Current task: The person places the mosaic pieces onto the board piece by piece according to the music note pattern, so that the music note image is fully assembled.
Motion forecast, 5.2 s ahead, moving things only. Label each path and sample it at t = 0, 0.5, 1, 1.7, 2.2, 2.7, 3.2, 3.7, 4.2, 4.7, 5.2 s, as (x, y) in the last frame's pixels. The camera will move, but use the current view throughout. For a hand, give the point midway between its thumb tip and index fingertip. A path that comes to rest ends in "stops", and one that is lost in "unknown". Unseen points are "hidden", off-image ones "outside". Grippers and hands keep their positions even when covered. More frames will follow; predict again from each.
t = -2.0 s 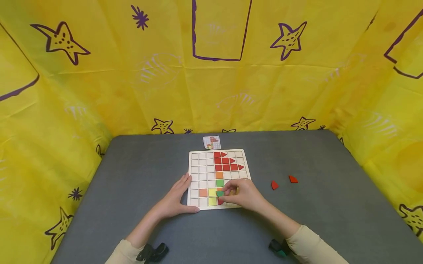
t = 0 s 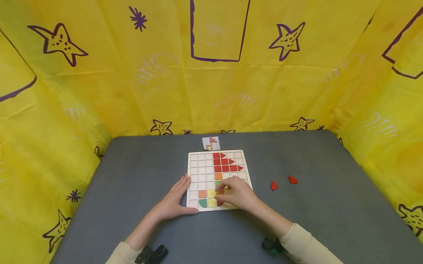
red quarter-circle mosaic piece: (274, 186) (274, 186) (274, 185) (272, 184) (271, 184) (255, 179) (220, 185) (210, 184) stops
right hand: (213, 197) (256, 187) (273, 186) (273, 189) (269, 187) (251, 183) (216, 188) (206, 188) (206, 188) (225, 184) (271, 183)

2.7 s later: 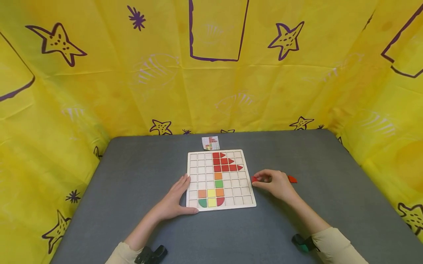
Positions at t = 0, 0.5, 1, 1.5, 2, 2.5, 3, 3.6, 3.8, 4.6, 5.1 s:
red quarter-circle mosaic piece: (254, 179) (219, 185) (209, 184) (210, 185) (210, 185) (210, 185) (210, 185) (210, 185) (210, 185) (210, 185) hidden
red quarter-circle mosaic piece: (293, 180) (293, 180) (293, 180) (293, 180) (293, 180) (293, 180) (292, 179) (290, 177) (285, 176) (233, 176) (207, 185)
right hand: (251, 183) (216, 188) (205, 188) (206, 188) (224, 184) (271, 183) (293, 184) (291, 178) (286, 177) (233, 179) (205, 187)

